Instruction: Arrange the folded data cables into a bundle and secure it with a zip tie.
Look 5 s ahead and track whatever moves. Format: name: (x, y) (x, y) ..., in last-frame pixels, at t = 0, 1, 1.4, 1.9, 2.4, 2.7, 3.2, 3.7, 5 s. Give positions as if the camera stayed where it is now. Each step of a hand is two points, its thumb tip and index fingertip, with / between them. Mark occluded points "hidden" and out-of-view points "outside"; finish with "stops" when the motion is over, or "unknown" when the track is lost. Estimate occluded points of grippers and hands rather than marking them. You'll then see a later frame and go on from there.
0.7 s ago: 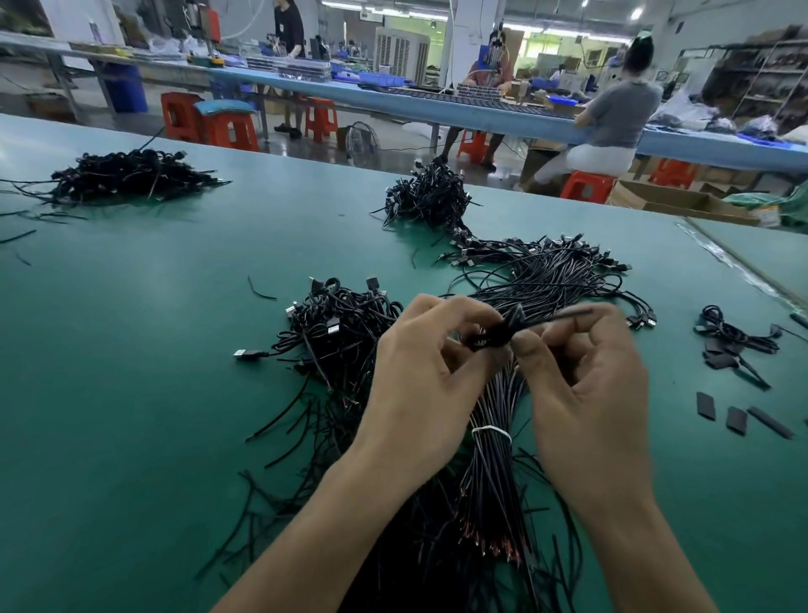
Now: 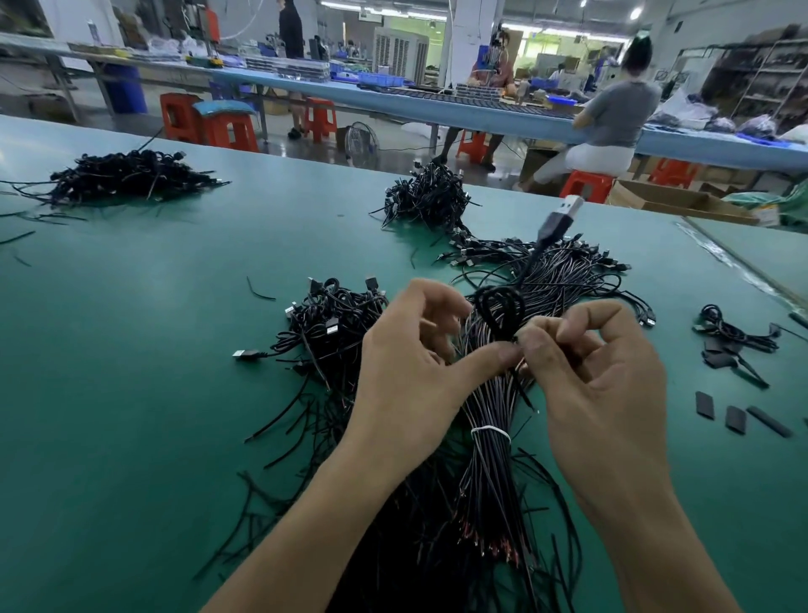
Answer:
folded black USB cable: (508, 316) (518, 352) (517, 323) (499, 329) (533, 353) (533, 321) (498, 329) (516, 353) hidden
left hand: (532, 347)/(478, 311) (494, 365)/(534, 347) (518, 382)/(526, 376) (496, 316)/(519, 351) (540, 333)/(543, 350) (533, 371)/(539, 370) (532, 337)/(532, 359) (517, 366)/(529, 341) (382, 305)/(348, 285)
right hand: (522, 331)/(556, 340) (523, 344)/(554, 352) (530, 332)/(571, 351) (489, 349)/(529, 366) (525, 340)/(567, 359) (540, 329)/(583, 354) (498, 350)/(535, 369) (519, 350)/(562, 364) (495, 361)/(511, 368)

